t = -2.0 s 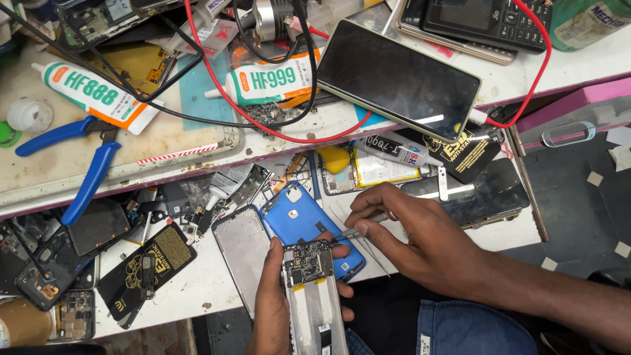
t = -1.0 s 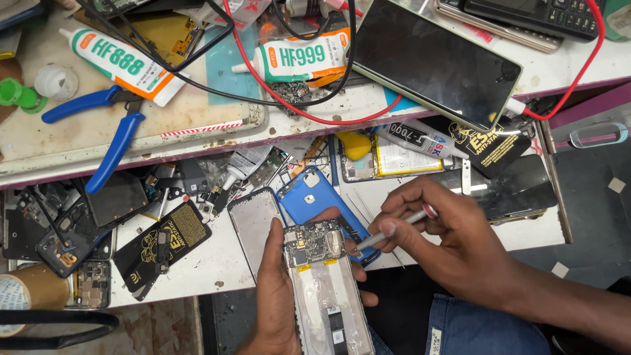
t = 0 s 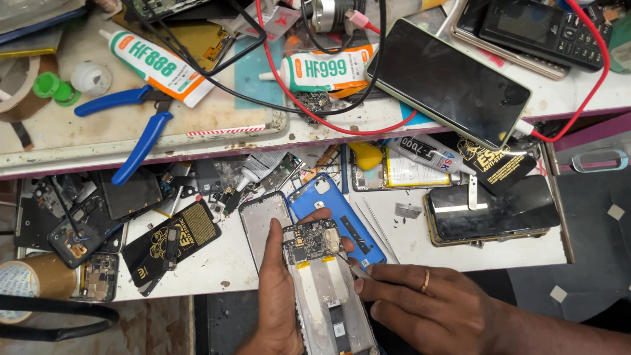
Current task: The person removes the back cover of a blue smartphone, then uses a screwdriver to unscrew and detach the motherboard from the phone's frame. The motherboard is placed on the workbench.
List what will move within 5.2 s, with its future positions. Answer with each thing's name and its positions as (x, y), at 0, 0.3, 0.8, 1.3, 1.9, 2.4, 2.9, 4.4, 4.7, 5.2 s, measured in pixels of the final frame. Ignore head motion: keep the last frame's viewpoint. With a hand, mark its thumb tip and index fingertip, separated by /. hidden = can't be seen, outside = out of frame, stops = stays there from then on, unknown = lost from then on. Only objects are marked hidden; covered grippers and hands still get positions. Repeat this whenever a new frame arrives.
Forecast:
silver phone frame: (327, 293) (325, 294) (329, 297) (332, 296) (334, 298) (338, 294) (337, 292) (340, 299) (341, 300) (343, 305)
phone motherboard: (312, 242) (312, 242) (316, 242) (318, 242) (320, 244) (323, 246) (320, 244) (325, 248) (326, 247) (331, 249)
silver screwdriver with red cap: (356, 269) (412, 241) (408, 223) (399, 225) (404, 224) (401, 223) (413, 245) (377, 278) (380, 279) (424, 282)
left hand: (272, 221)/(328, 212) (271, 217)/(334, 212) (333, 247)/(338, 211) (335, 246)/(340, 215) (340, 247)/(345, 215) (342, 276)/(345, 215) (343, 263)/(340, 212) (340, 273)/(345, 218) (346, 272)/(347, 217) (353, 266)/(353, 221)
right hand: (391, 311)/(385, 299) (423, 230)/(423, 222) (417, 202)/(413, 204) (411, 199)/(402, 205) (415, 193)/(407, 198) (411, 198)/(406, 203) (418, 243)/(423, 229) (393, 318)/(405, 318) (398, 318)/(417, 323) (434, 301)/(437, 279)

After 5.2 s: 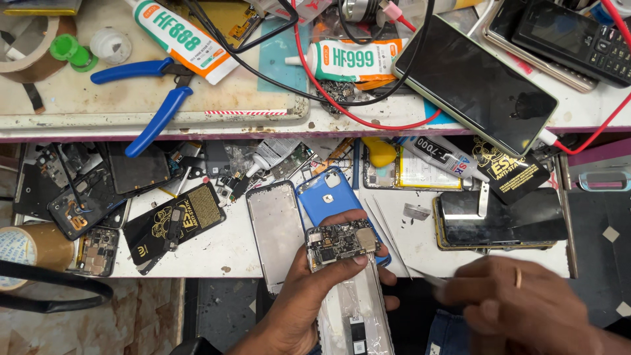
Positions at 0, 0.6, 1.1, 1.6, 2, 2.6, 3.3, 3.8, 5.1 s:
silver phone frame: (350, 299) (354, 307) (345, 298) (341, 288) (329, 275) (322, 287) (319, 276) (319, 262) (367, 253)
phone motherboard: (341, 243) (383, 230) (397, 205) (407, 211) (401, 211) (411, 206) (406, 203) (405, 198) hidden
silver screwdriver with red cap: (434, 281) (451, 232) (470, 247) (490, 229) (471, 228) hidden hidden hidden (460, 214)
left hand: (364, 260)/(363, 217) (378, 275)/(375, 234) (330, 234)/(366, 227) (311, 225)/(362, 227) (303, 224)/(349, 226) (290, 207)/(342, 212) (288, 204)/(341, 210) (288, 201)/(341, 206) (267, 200)/(331, 228)
right hand: (442, 300)/(449, 278) (416, 235)/(413, 231) (431, 208)/(426, 221) (442, 229)/(445, 210) (423, 228)/(433, 219) (425, 206)/(433, 201) (421, 200)/(433, 201) (418, 198)/(416, 173) (426, 201)/(420, 206)

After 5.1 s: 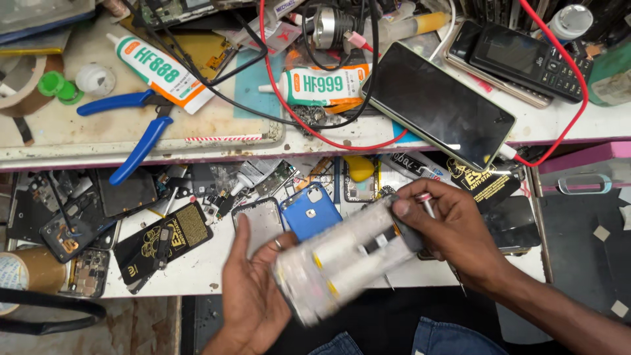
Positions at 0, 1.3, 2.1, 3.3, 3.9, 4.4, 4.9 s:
silver phone frame: (347, 259) (330, 301) (335, 301) (330, 304) (328, 300) stops
silver screwdriver with red cap: (434, 219) (428, 246) (390, 253) (384, 240) (383, 232) (387, 226) (388, 229)
left hand: (245, 214)/(306, 239) (290, 240)/(360, 245) (294, 243)/(359, 243) (294, 238)/(349, 243) (291, 236)/(346, 238) stops
right hand: (401, 207)/(397, 211) (427, 244)/(439, 230) (412, 257)/(432, 246) (382, 253)/(395, 241) (389, 247)/(386, 227) (390, 241)/(391, 220) (383, 237)/(386, 221)

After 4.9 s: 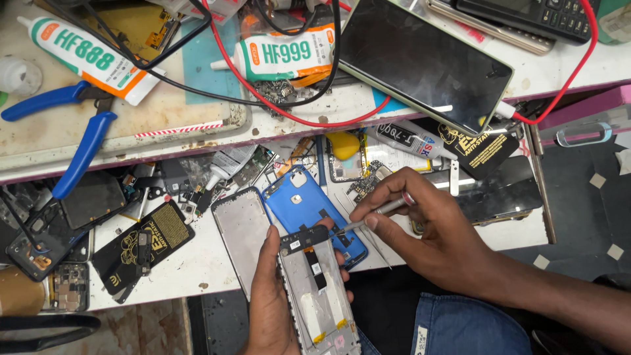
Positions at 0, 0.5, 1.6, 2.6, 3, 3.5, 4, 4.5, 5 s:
silver screwdriver with red cap: (376, 214) (377, 211) (383, 209) (353, 228) (382, 210) (383, 210) (386, 208) (377, 222) (381, 217)
right hand: (371, 224)/(373, 206) (373, 218)/(376, 200) (380, 215)/(382, 198) (371, 247)/(378, 240) (375, 223)/(380, 200) (386, 223)/(385, 201) (385, 213)/(387, 196) (373, 230)/(371, 213) (381, 221)/(382, 205)

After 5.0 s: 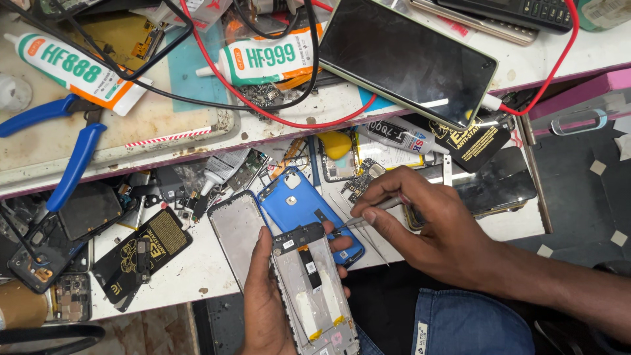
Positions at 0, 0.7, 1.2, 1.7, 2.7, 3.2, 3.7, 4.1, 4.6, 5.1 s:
silver phone frame: (313, 289) (322, 295) (325, 293) (322, 291) (322, 292) (318, 290) (313, 284) (311, 285) (317, 291) (319, 289)
silver screwdriver with red cap: (371, 213) (374, 219) (331, 233) (359, 219) (359, 221) (371, 214) (370, 216) (369, 212) (365, 225) (352, 238)
left hand: (262, 229)/(330, 225) (274, 233)/(337, 226) (281, 233)/(341, 242) (277, 229)/(337, 232) (279, 231)/(337, 238) (271, 229)/(332, 230) (256, 227)/(328, 223) (257, 228)/(328, 224) (267, 230)/(335, 222) (273, 229)/(336, 223)
right hand: (371, 216)/(371, 200) (370, 228)/(378, 212) (361, 249)/(357, 239) (368, 225)/(355, 206) (364, 227)/(360, 210) (370, 221)/(368, 204) (365, 225)/(361, 207) (370, 219)/(369, 201) (363, 236)/(366, 217) (355, 256)/(361, 241)

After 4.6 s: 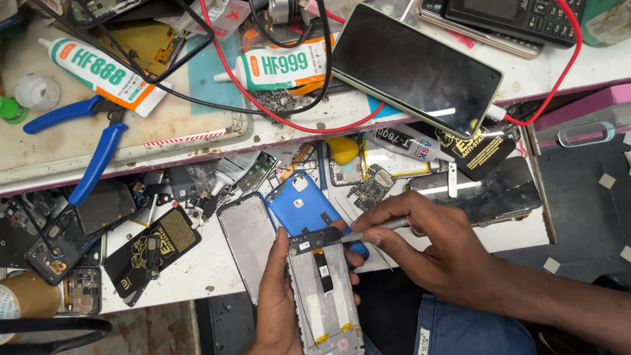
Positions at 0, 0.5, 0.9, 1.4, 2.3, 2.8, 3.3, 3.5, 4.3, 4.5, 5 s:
silver screwdriver with red cap: (375, 230) (362, 242) (368, 233) (372, 235) (378, 233) (421, 189) (391, 210) (387, 216) (384, 209) (383, 222) (371, 246)
left hand: (278, 231)/(344, 226) (283, 231)/(345, 228) (286, 230)/(348, 241) (286, 230)/(349, 239) (284, 229)/(348, 231) (276, 228)/(344, 225) (275, 228)/(347, 229) (271, 229)/(341, 226) (269, 231)/(338, 228) (276, 231)/(342, 229) (291, 234)/(349, 230)
right hand: (373, 241)/(376, 222) (364, 260)/(371, 245) (369, 247)/(357, 227) (373, 244)/(363, 223) (378, 242)/(376, 225) (414, 174)/(415, 159) (388, 217)/(397, 182) (384, 225)/(393, 187) (383, 216)/(392, 180) (380, 227)/(398, 207) (365, 259)/(378, 243)

